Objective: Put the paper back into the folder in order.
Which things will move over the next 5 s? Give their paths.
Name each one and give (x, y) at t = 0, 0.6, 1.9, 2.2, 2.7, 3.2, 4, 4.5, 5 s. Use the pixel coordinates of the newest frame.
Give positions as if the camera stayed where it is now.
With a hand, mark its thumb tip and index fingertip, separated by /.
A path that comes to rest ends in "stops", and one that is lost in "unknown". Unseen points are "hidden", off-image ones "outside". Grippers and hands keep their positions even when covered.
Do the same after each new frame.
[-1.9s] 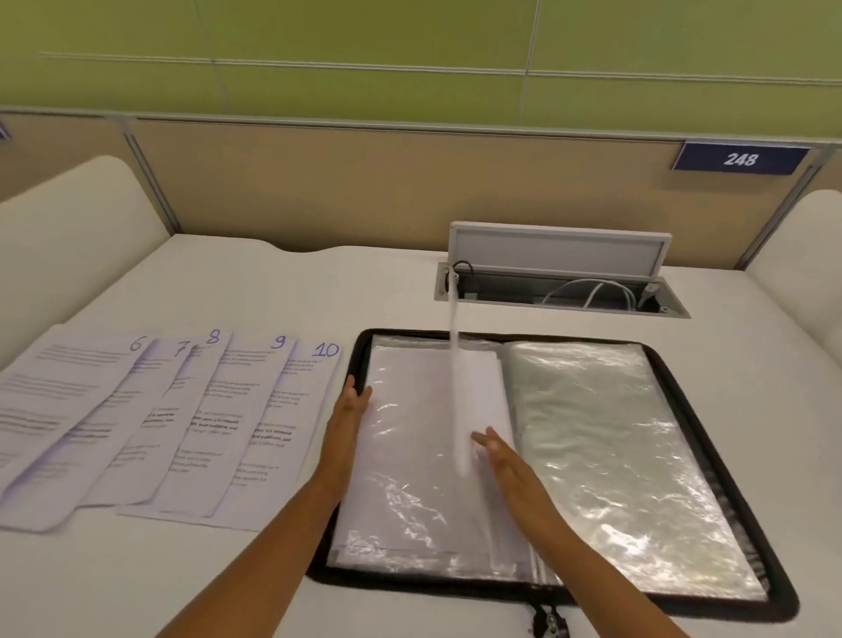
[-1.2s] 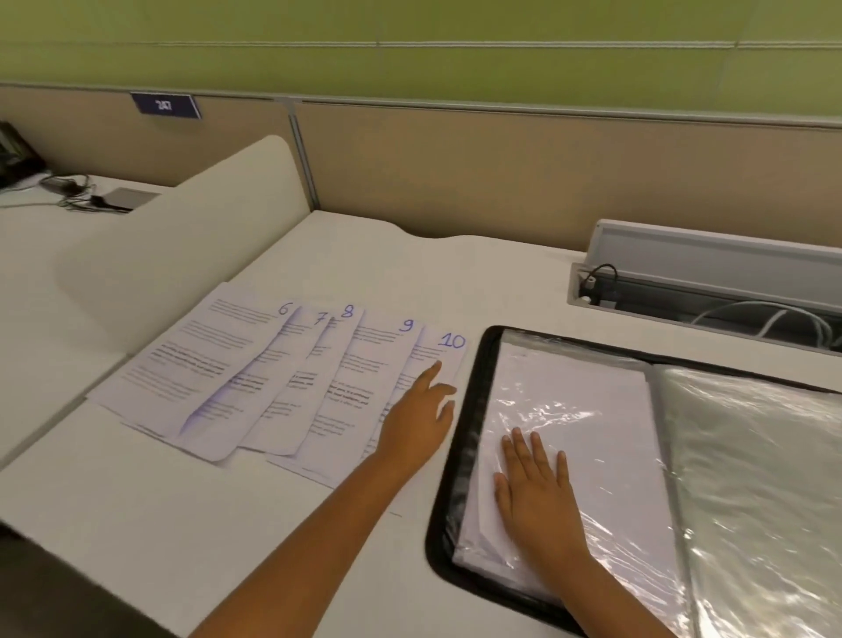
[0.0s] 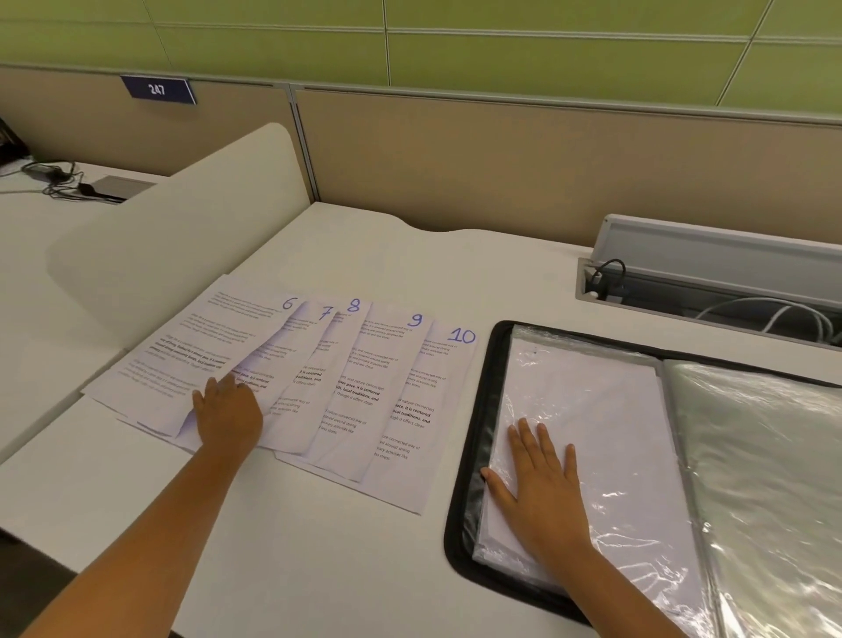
paper sheet numbered 6: (195, 353) (188, 356) (277, 294) (459, 266) (719, 419) outside outside outside outside
clear plastic sleeve: (770, 493) (770, 493) (770, 493) (770, 493) (770, 493) (770, 493) (770, 493) (733, 504) (741, 500)
left hand: (242, 401)/(236, 384) (223, 409)/(224, 397) (263, 359)/(261, 322) (436, 358)/(443, 327) (682, 534)/(705, 504) (671, 546)/(677, 500) (696, 385)/(692, 356) (697, 363)/(697, 368) (700, 356)/(706, 361)
right hand: (491, 472)/(518, 420) (491, 468)/(519, 422) (503, 475)/(518, 418) (527, 454)/(510, 435) (707, 430)/(682, 425) outside outside outside outside

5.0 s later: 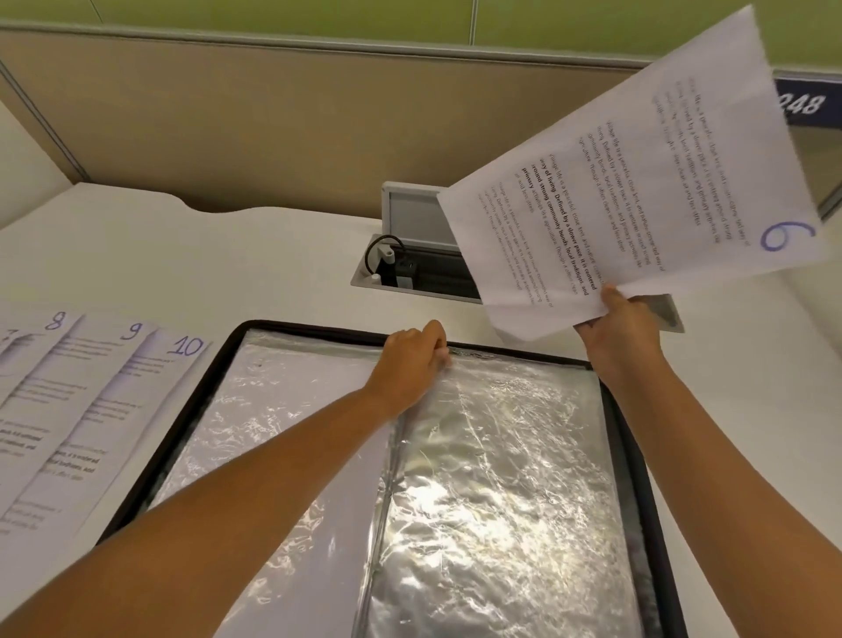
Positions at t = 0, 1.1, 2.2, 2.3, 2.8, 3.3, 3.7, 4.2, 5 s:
paper sheet numbered 6: (631, 195) (651, 199) (586, 239) (575, 235) (581, 244) (552, 266) (566, 259) (560, 261) (536, 271)
left hand: (441, 346)/(444, 353) (525, 384)/(532, 388) (474, 364)/(477, 366) (474, 363)/(474, 366) (475, 361)/(475, 362) (476, 359)/(472, 361) (462, 352)/(460, 351) (458, 350)/(454, 349) (395, 332)/(394, 319)
right hand: (597, 284)/(597, 265) (614, 281)/(617, 264) (585, 305)/(584, 290) (586, 300)/(583, 286) (587, 295)/(585, 287) (572, 322)/(565, 295) (587, 319)/(574, 290) (584, 324)/(566, 293) (568, 295)/(561, 280)

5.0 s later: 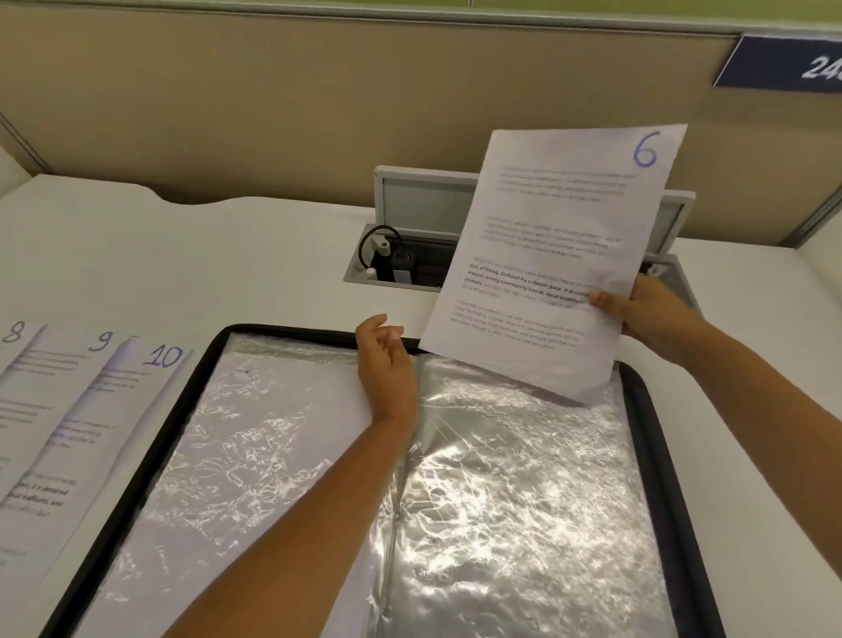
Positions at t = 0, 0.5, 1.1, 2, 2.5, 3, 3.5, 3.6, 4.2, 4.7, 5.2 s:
paper sheet numbered 6: (550, 263) (520, 299) (524, 359) (527, 426) (525, 429) (522, 433) (534, 427) (535, 433) (544, 509) (556, 539) (548, 532)
clear plastic sleeve: (529, 497) (524, 497) (530, 473) (529, 503) stops
left hand: (395, 335)/(393, 320) (424, 342)/(422, 333) (444, 360)/(443, 333) (422, 338)/(399, 304) (407, 440)/(409, 383) (391, 437)/(403, 393) (409, 465)/(432, 414) (413, 470)/(435, 417) (421, 466)/(435, 418) (420, 466)/(436, 420) (408, 470)/(417, 419)
right hand: (589, 291)/(576, 272) (583, 330)/(557, 307) (482, 279)/(493, 254) (445, 293)/(454, 278) (493, 301)/(467, 283) (465, 294)/(458, 294) (454, 276)/(453, 283) (455, 291)/(454, 296) (460, 352)/(456, 355) (460, 402)/(466, 395) (345, 557)/(359, 463)

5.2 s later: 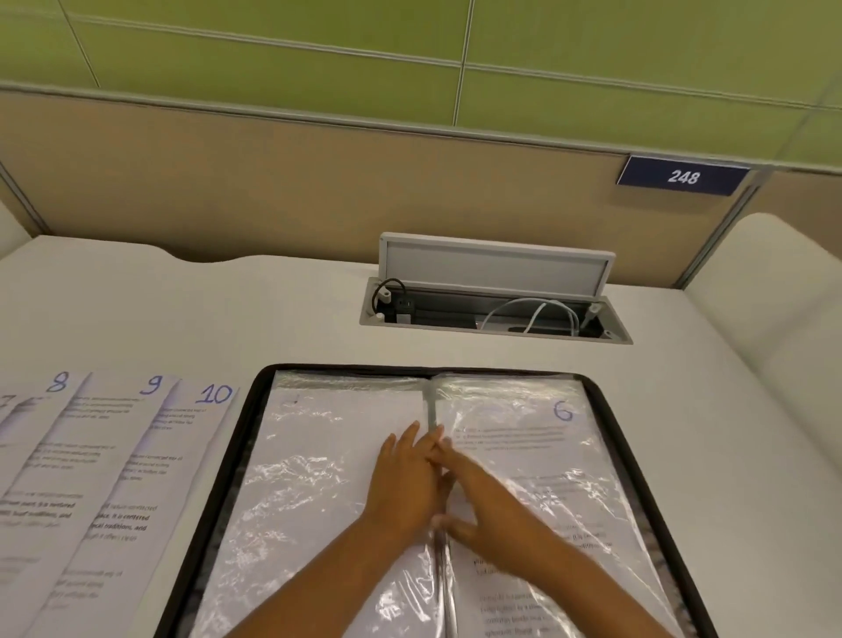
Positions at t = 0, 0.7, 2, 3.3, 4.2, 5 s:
paper sheet numbered 6: (546, 506) (546, 506) (535, 532) (414, 525) (319, 548) (319, 548)
clear plastic sleeve: (546, 500) (546, 500) (541, 531) (414, 529) (319, 544) (319, 544)
left hand: (451, 461)/(447, 425) (355, 551)/(352, 504) (352, 548)/(348, 503) (312, 481)/(330, 457) (337, 542)/(337, 511) (111, 507)/(102, 467)
right hand: (424, 522)/(421, 453) (574, 549)/(592, 497) (636, 576)/(643, 587) (492, 550)/(457, 538) (374, 565)/(363, 518) (366, 566)/(377, 511)

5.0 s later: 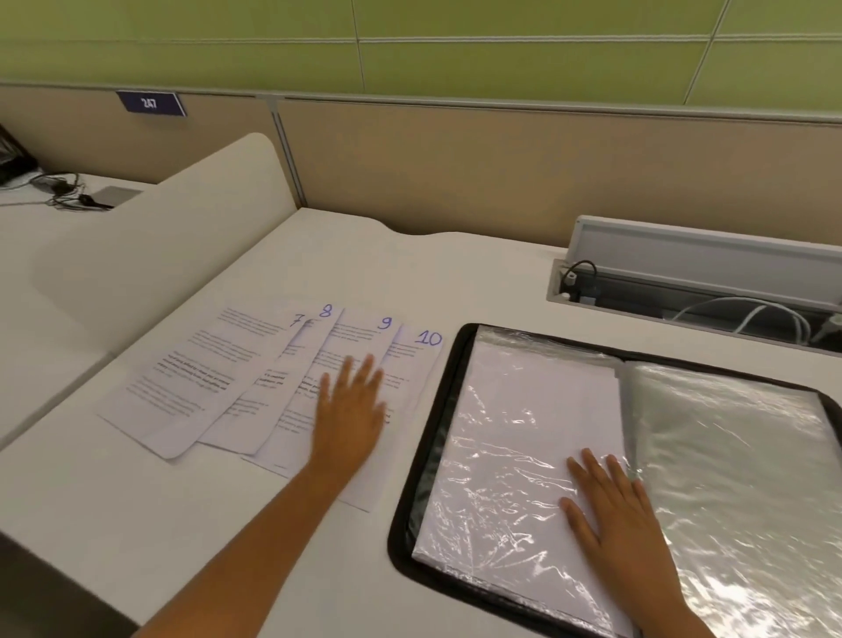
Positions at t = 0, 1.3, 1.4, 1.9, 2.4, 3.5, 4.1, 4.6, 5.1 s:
paper sheet numbered 7: (204, 375) (328, 309) (380, 306) (604, 435) (731, 449) outside outside outside (775, 297)
left hand: (371, 401)/(364, 372) (308, 387)/(310, 342) (352, 388)/(360, 341) (573, 552)/(625, 494) (712, 606)/(749, 548) (661, 393)/(656, 358) (654, 381)/(661, 382) (653, 370)/(657, 370) (658, 376)/(658, 376)
right hand: (566, 498)/(567, 461) (559, 499)/(562, 461) (559, 489)/(565, 450) (660, 441)/(627, 453) (794, 459)/(713, 444) outside outside (806, 300)/(814, 280) (795, 342)/(783, 322)

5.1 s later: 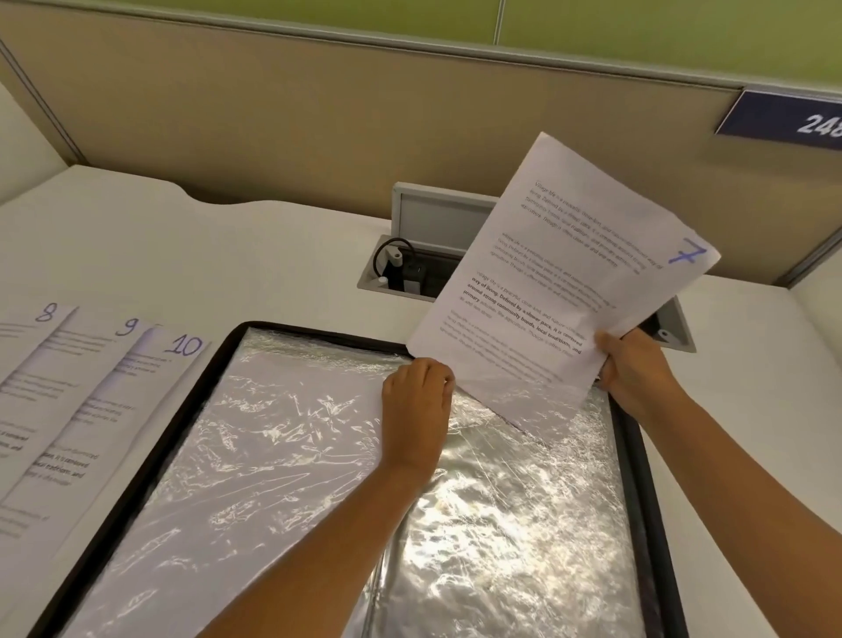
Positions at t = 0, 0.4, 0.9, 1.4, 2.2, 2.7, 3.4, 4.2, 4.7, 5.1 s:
paper sheet numbered 7: (553, 289) (559, 295) (554, 300) (540, 304) (552, 307) (552, 311) (550, 310) (532, 308) (530, 311) (502, 374)
left hand: (448, 382)/(448, 382) (455, 391)/(452, 384) (447, 389)/(447, 386) (446, 385)/(450, 382) (430, 373)/(435, 368) (440, 372)/(443, 372) (444, 373)/(439, 378) (436, 367)/(438, 370) (442, 379)/(443, 372) (442, 363)/(441, 366)
right hand: (594, 334)/(589, 310) (612, 322)/(604, 301) (611, 324)/(604, 304) (603, 322)/(594, 303) (614, 318)/(605, 302) (613, 315)/(604, 301) (604, 311)/(597, 297) (589, 320)/(584, 304) (578, 323)/(573, 303) (551, 362)/(547, 334)

